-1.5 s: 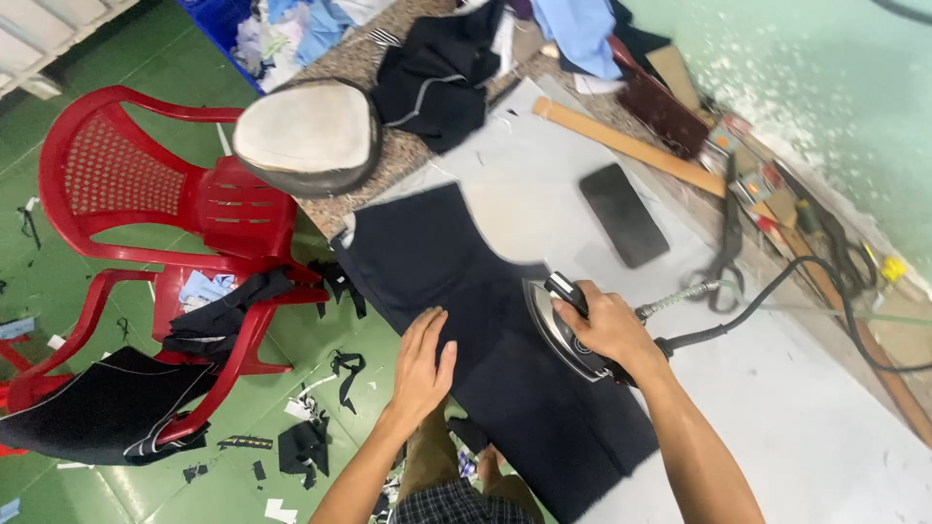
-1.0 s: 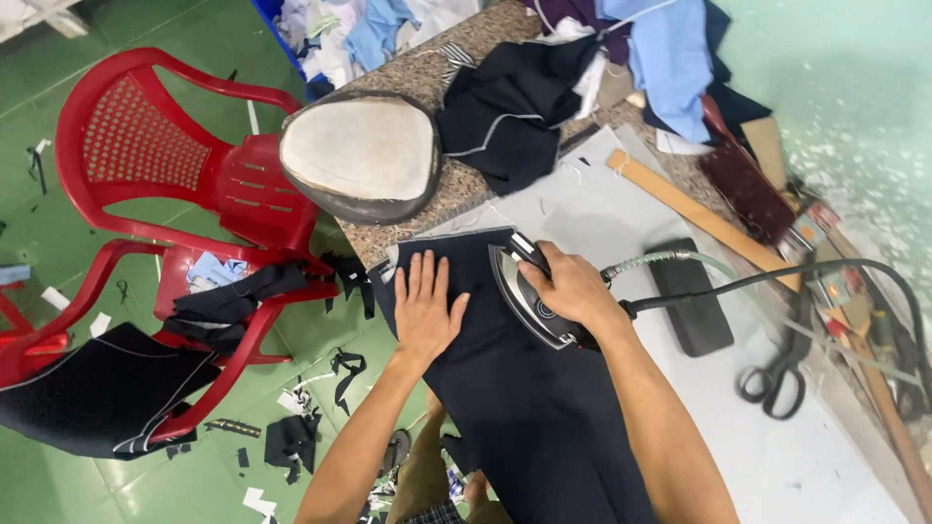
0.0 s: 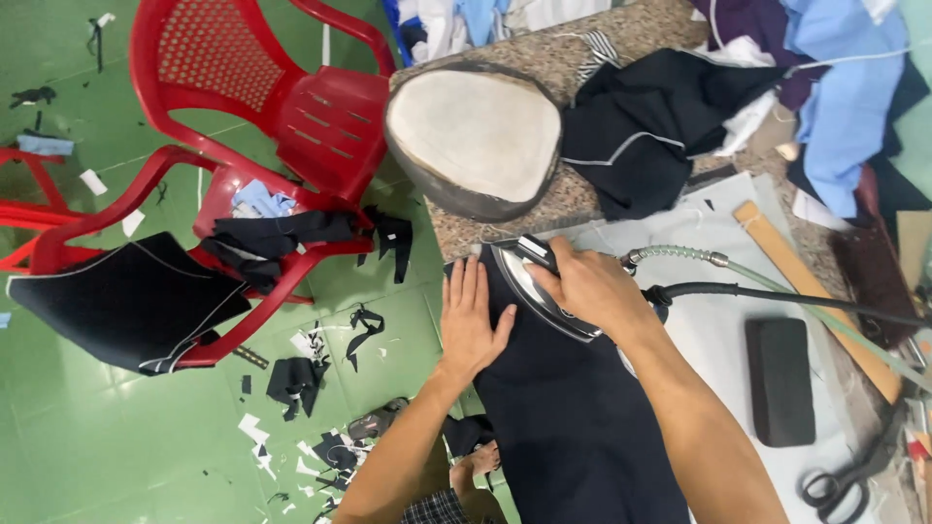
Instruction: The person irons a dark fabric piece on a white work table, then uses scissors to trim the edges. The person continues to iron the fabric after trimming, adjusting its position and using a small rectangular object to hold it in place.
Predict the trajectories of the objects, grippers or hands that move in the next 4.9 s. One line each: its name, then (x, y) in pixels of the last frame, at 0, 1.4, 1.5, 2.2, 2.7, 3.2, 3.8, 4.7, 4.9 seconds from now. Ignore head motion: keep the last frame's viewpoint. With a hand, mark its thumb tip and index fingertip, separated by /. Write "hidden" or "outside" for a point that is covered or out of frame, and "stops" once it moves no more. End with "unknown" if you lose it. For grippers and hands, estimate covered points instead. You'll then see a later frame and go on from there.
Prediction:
black and silver steam iron: (550, 291) (605, 284) (606, 285) (686, 470) outside (696, 514) (678, 436) (709, 521) (710, 522)
black rectangular weight block: (781, 381) (781, 381) (781, 381) (781, 381) (777, 378) (714, 330) (521, 304) stops
left hand: (516, 309)/(483, 265) (508, 308)/(467, 266) (508, 308)/(467, 266) (505, 305)/(470, 265) (747, 386)/(792, 389) (696, 358)/(729, 317) (528, 328)/(530, 291) stops
right hand: (533, 272)/(563, 262) (589, 248)/(616, 243) (591, 248)/(617, 244) (688, 443)/(707, 436) (710, 503)/(718, 472) (691, 490)/(705, 484) (673, 411)/(696, 415) (712, 485)/(725, 493) (711, 488)/(728, 492)

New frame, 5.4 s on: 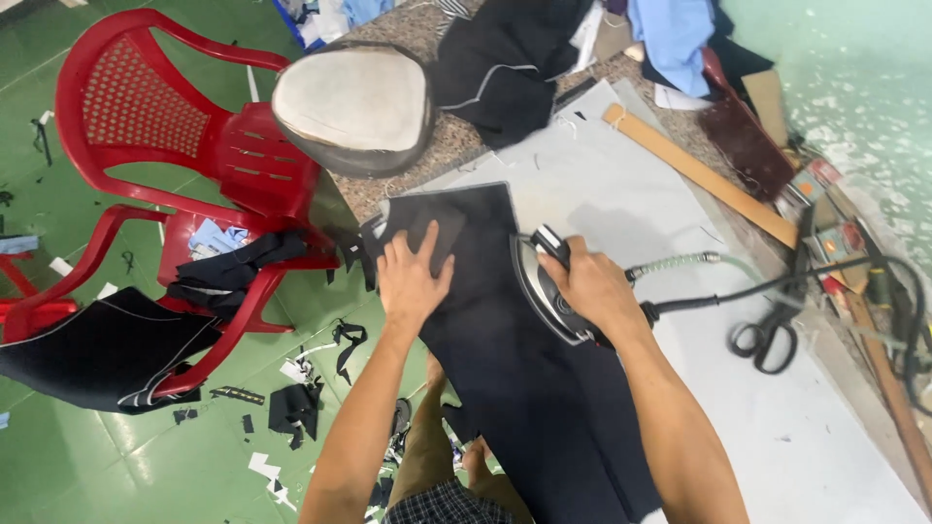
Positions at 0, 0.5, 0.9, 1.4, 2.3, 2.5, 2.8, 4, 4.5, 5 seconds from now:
black and silver steam iron: (558, 290) (524, 212) (562, 284) (632, 411) (664, 466) (665, 468) (644, 429) outside outside outside
black rectangular weight block: (431, 240) (430, 236) (435, 239) (435, 241) (436, 238) (436, 237) (439, 237) (437, 239) (653, 453) (573, 319)
left hand: (450, 258)/(434, 224) (449, 256)/(432, 223) (453, 259)/(438, 225) (450, 257)/(439, 224) (451, 254)/(438, 222) (451, 255)/(438, 222) (452, 259)/(441, 225) (454, 258)/(442, 228) (630, 471)/(676, 468) (562, 346)/(608, 325)
right hand: (541, 259)/(569, 256) (497, 163)/(526, 170) (555, 249)/(576, 250) (655, 408)/(670, 404) (700, 483)/(714, 475) (700, 485)/(717, 477) (666, 430)/(687, 426) outside outside (742, 354)/(768, 337)

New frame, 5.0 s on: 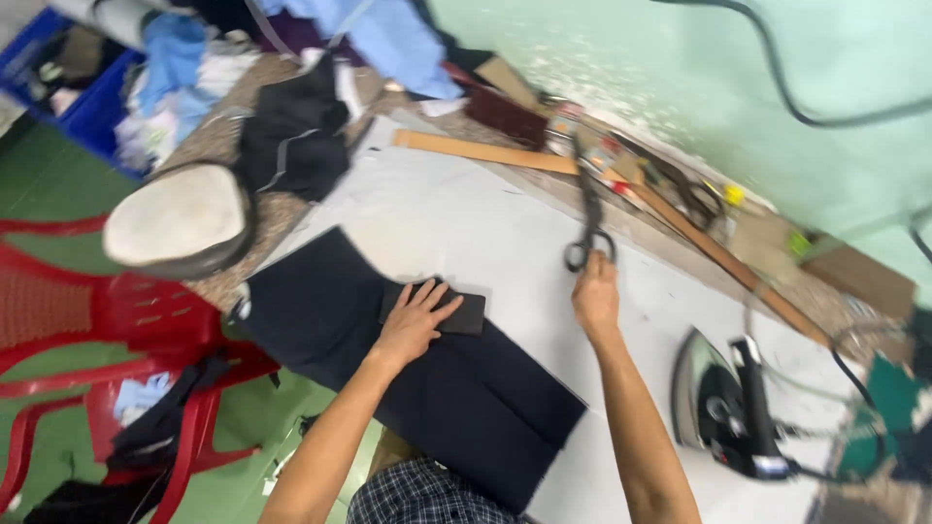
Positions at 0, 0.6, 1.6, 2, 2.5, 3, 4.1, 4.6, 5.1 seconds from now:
black rectangular weight block: (434, 309) (475, 234) (480, 224) stops
large black tailor's scissors: (590, 213) (588, 235) (384, 254) (374, 285) (262, 356) (240, 362) (227, 366) (277, 357) (248, 356)
left hand: (435, 335)/(462, 300) (476, 257)/(490, 235) (334, 268)/(310, 243) (303, 267)/(290, 250) (207, 327)/(215, 307) (217, 338)/(232, 310) (201, 334)/(226, 311) (222, 302)/(238, 272) (217, 311)/(227, 291)
right hand: (585, 273)/(594, 251) (569, 266)/(601, 265) (395, 273)/(415, 290) (385, 320)/(395, 330) (279, 367)/(280, 400) (251, 378)/(252, 404) (233, 390)/(235, 409) (296, 376)/(301, 408) (263, 367)/(267, 400)

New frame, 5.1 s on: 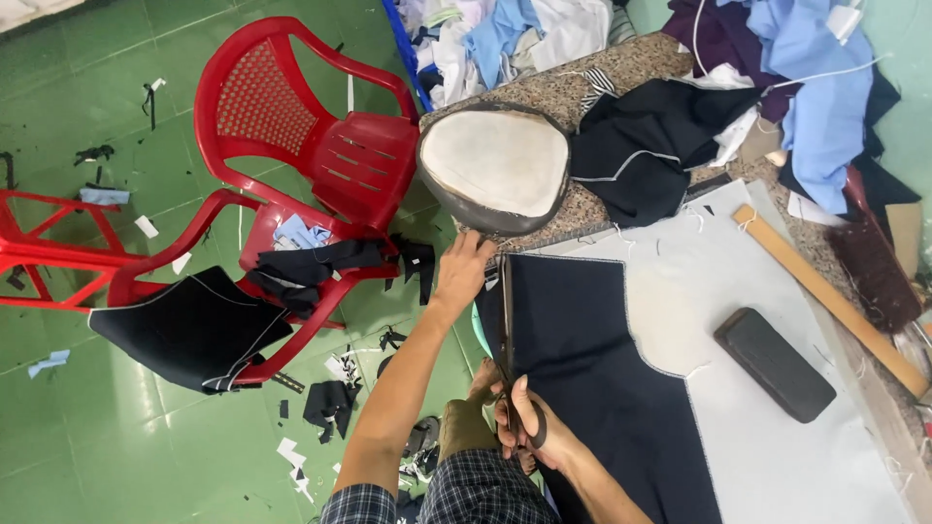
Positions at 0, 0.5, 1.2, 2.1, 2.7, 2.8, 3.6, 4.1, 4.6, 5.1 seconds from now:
large black tailor's scissors: (508, 354) (502, 348) (683, 492) (740, 494) outside outside outside outside (866, 484) (867, 488)
left hand: (467, 260)/(488, 249) (470, 255)/(487, 249) (503, 279)/(499, 280) (650, 455)/(642, 399) (654, 458)/(649, 404) (655, 461)/(652, 407) (645, 461)/(647, 409) (651, 466)/(653, 414) (642, 453)/(641, 405) (641, 455)/(644, 411)
right hand: (521, 378)/(487, 393) (513, 371)/(479, 385) outside outside outside outside outside outside outside outside

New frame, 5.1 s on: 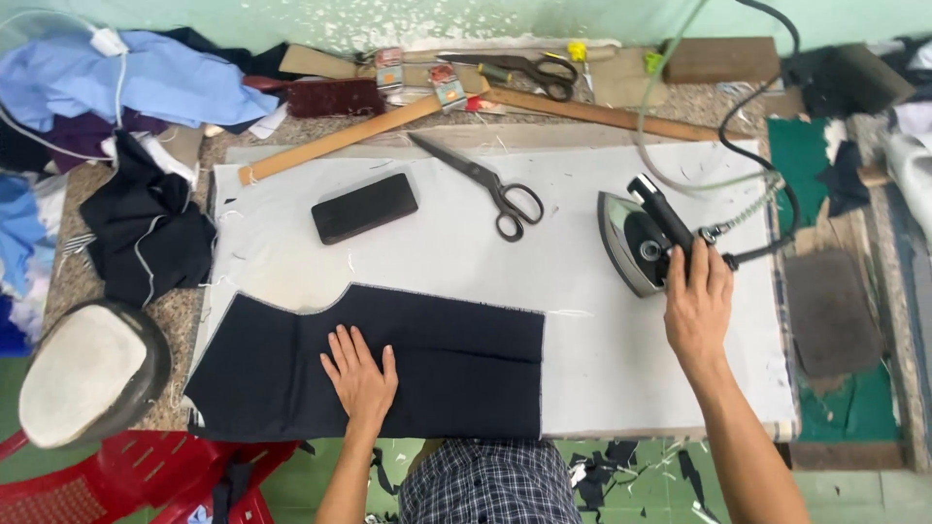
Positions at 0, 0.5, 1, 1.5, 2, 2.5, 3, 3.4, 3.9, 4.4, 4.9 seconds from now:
black and silver steam iron: (651, 242) (651, 242) (651, 242) (651, 242) (653, 243) (602, 342) (458, 343) (482, 328) (479, 339) (492, 318) (494, 329)
dark navy fabric panel: (371, 367) (371, 345) (353, 325) stops
large black tailor's scissors: (486, 180) (486, 180) (486, 180) (486, 180) (486, 180) (486, 180) (486, 180) (486, 180) (486, 178) (446, 135) (425, 130)
left hand: (388, 348)/(354, 330) (407, 295)/(394, 265) (417, 296)/(392, 263) (497, 376)/(470, 337) (631, 440)/(642, 401) (463, 443)/(474, 400) (414, 406)/(420, 353) (412, 406)/(419, 354) (471, 190)/(483, 173) (439, 147)/(440, 127) (370, 227)/(371, 188)
right hand: (678, 276)/(678, 251) (659, 289)/(685, 246) (555, 255)/(557, 234) (629, 276)/(681, 228) (641, 210)/(657, 217) (587, 312)/(605, 306) (443, 310)/(469, 325) (480, 292)/(501, 314) (474, 305)/(496, 324) (492, 286)/(512, 308) (499, 292)/(519, 309)

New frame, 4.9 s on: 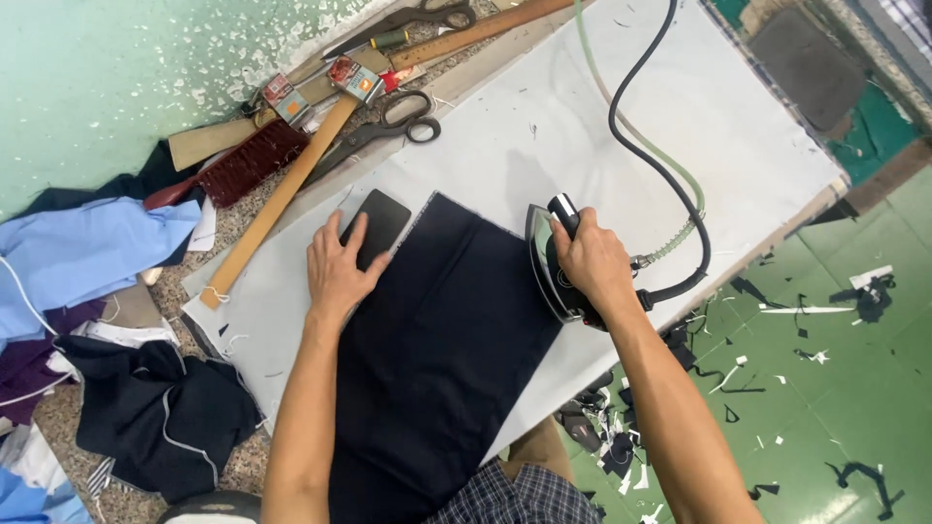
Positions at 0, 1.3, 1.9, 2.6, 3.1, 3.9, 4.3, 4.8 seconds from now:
black and silver steam iron: (568, 263) (582, 285) (584, 287) (601, 243) (664, 144) (689, 94) stops
black rectangular weight block: (366, 240) (321, 259) (322, 258) (441, 277) (570, 275) stops
large black tailor's scissors: (367, 134) (367, 134) (367, 134) (367, 134) (367, 134) (365, 131) (412, 149) (630, 265)
left hand: (387, 255)/(363, 217) (342, 276)/(317, 252) (344, 275)/(317, 249) (458, 306)/(447, 272) (589, 297)/(583, 262) (587, 289)/(570, 260) (589, 296)/(569, 265) (587, 297)/(571, 262)
right hand: (555, 226)/(579, 231) (565, 246)/(592, 241) (572, 257)/(596, 252) (590, 218)/(609, 216) (649, 112)/(676, 101) (408, 126)/(378, 121) (457, 173)/(430, 139) (630, 328)/(610, 306)

